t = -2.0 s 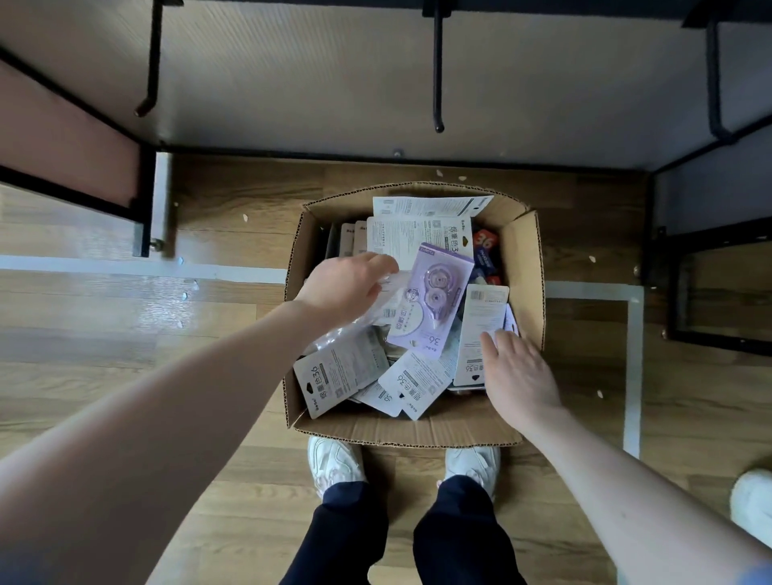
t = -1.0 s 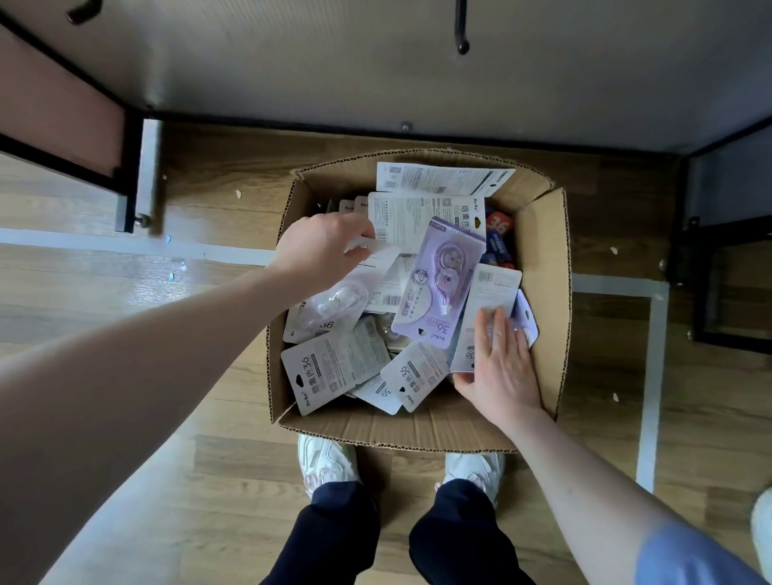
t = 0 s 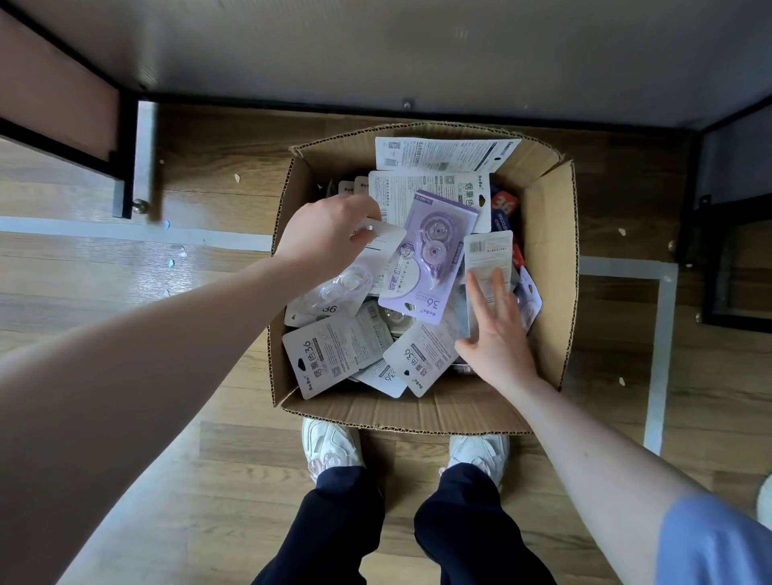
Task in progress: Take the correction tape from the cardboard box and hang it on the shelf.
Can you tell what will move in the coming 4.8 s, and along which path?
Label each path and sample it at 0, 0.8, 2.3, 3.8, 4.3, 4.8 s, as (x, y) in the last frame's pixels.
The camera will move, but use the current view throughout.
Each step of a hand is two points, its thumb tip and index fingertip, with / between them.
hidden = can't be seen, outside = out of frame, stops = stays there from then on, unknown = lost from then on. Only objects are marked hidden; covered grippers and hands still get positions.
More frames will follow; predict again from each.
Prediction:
white correction tape pack: (346, 280) (362, 271) hidden hidden hidden hidden
blue correction tape pack: (489, 283) (519, 273) hidden hidden hidden hidden
left hand: (370, 221)/(372, 208) (353, 232)/(356, 230) unknown
right hand: (461, 335)/(472, 269) (547, 307)/(543, 293) unknown

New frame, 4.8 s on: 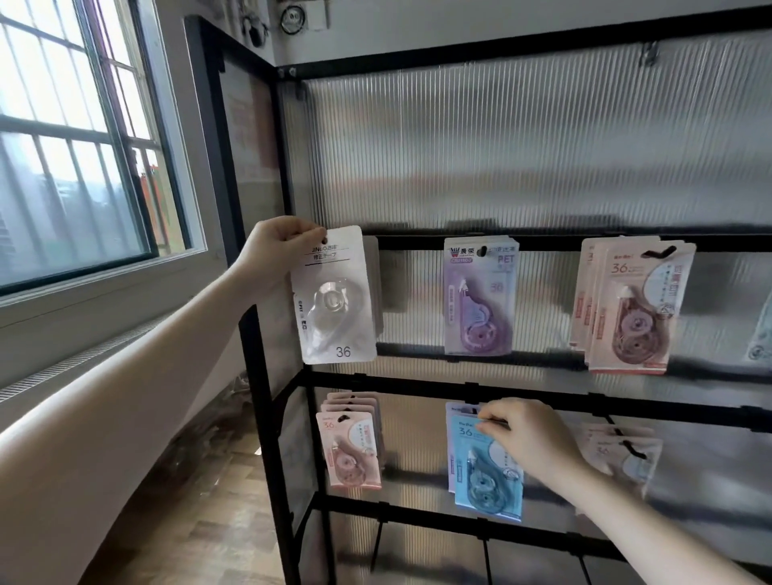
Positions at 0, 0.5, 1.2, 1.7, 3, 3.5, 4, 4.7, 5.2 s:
blue correction tape pack: (489, 466) (486, 471) (494, 475) (565, 487) (771, 517) (751, 512) (731, 491) (733, 484) (755, 481)
left hand: (324, 231)/(324, 239) (325, 234)/(321, 229) (323, 259)/(329, 231) (400, 369)/(392, 314) (691, 517)/(675, 464) (678, 514)/(677, 451) (666, 537)/(654, 462) outside/(642, 504) outside/(587, 547)
right hand: (476, 418)/(474, 418) (474, 422)/(473, 425) (484, 426)/(482, 430) (588, 443)/(583, 449) outside outside outside outside outside/(749, 555)

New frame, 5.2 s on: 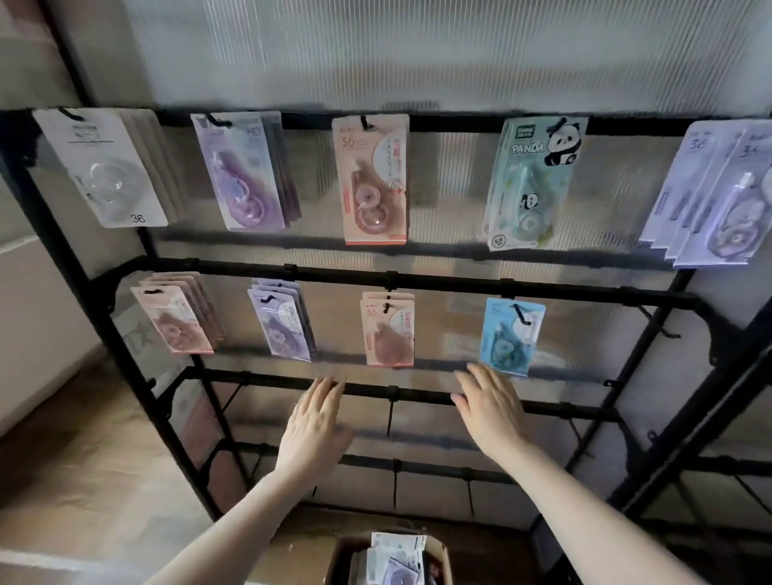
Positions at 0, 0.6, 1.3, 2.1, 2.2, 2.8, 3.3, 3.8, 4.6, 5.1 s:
small purple correction tape pack: (401, 573) (401, 573) (401, 573) (392, 575) (391, 576) (363, 571) (360, 575) (365, 565) (366, 496) (372, 425)
blue correction tape pack: hidden outside outside outside outside outside outside outside (434, 544) (443, 463)
left hand: (355, 421)/(340, 380) (358, 526)/(350, 490) outside outside outside outside outside outside (359, 497)/(360, 502) (377, 414)/(373, 420)
right hand: (456, 406)/(463, 382) (440, 539)/(445, 511) outside outside outside outside outside outside (443, 522)/(444, 526) (450, 453)/(456, 454)

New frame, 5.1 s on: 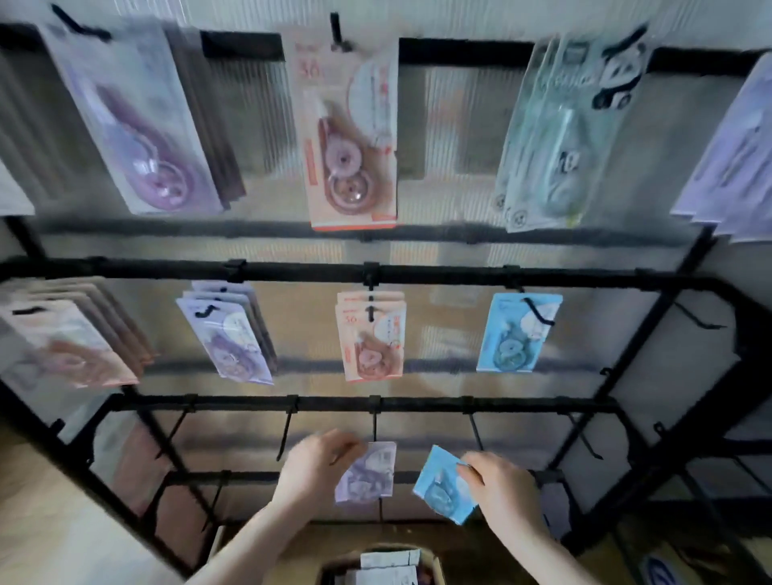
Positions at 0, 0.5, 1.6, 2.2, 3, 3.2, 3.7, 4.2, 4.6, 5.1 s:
small purple correction tape pack: (367, 472) (403, 405) (416, 413) (423, 405) (377, 381) (343, 388) (229, 379) (226, 346) (225, 361) (226, 349)
blue correction tape pack: (446, 485) (515, 386) (522, 368) (520, 351) (507, 337) (522, 336) stops
left hand: (366, 443)/(361, 449) (398, 369)/(399, 374) (414, 373)/(408, 380) (421, 367)/(417, 371) (371, 338)/(366, 340) (333, 346)/(332, 346) (211, 339)/(214, 337) (200, 312)/(204, 307) (194, 307)/(205, 305) (199, 305)/(213, 304)
right hand: (457, 477)/(464, 478) (536, 366)/(541, 365) (549, 316)/(533, 306) (542, 306)/(526, 303) (509, 289)/(504, 286) (459, 304)/(455, 295) (359, 306)/(356, 293) (351, 311)/(347, 301) (337, 311)/(338, 296) (351, 322)/(347, 303)

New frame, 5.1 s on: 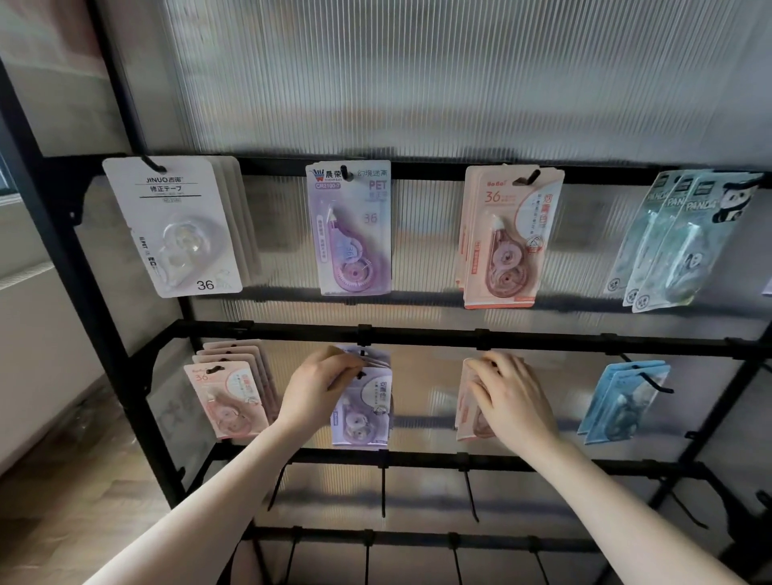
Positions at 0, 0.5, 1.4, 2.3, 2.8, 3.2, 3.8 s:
left hand: (353, 369)/(358, 367) (353, 379)/(358, 367) (476, 555)/(445, 514) outside outside outside outside
right hand: (478, 387)/(474, 369) (494, 403)/(505, 369) (577, 550)/(578, 506) outside outside outside outside

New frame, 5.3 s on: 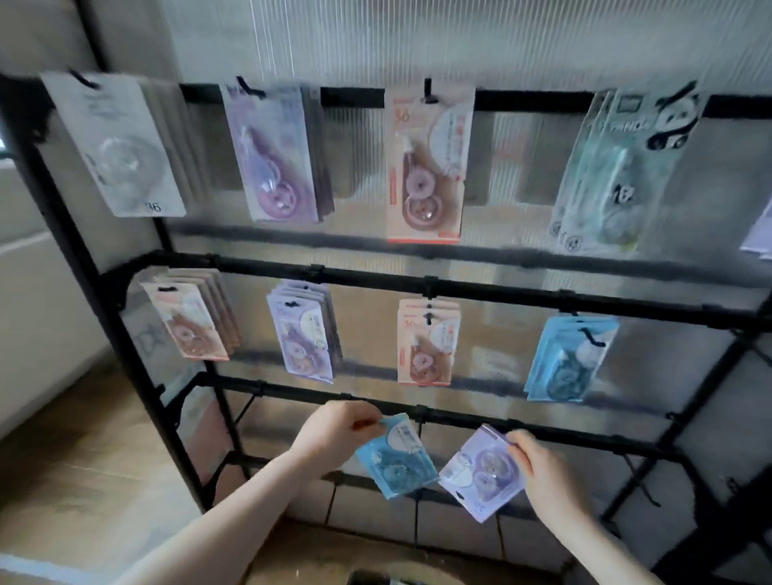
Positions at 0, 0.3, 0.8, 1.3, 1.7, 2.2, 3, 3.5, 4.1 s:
blue correction tape pack: (396, 456) (443, 418) (601, 392) (613, 387) (603, 383) (591, 373) (598, 370) (612, 369) (621, 370)
large purple correction tape pack: (482, 472) (542, 462) (697, 470) (696, 437) (661, 435) (664, 442) (716, 450) (734, 445) outside
left hand: (382, 423)/(382, 423) (430, 381)/(431, 384) (589, 345)/(581, 340) (601, 332)/(597, 328) (587, 337)/(586, 333) (570, 326)/(570, 322) (576, 327)/(575, 315) (601, 330)/(589, 307) (626, 352)/(615, 330)
right hand: (510, 446)/(504, 452) (572, 427)/(565, 430) (721, 427)/(708, 434) (715, 400)/(702, 407) (680, 408)/(668, 405) (681, 406)/(667, 409) (749, 422)/(736, 428) outside outside

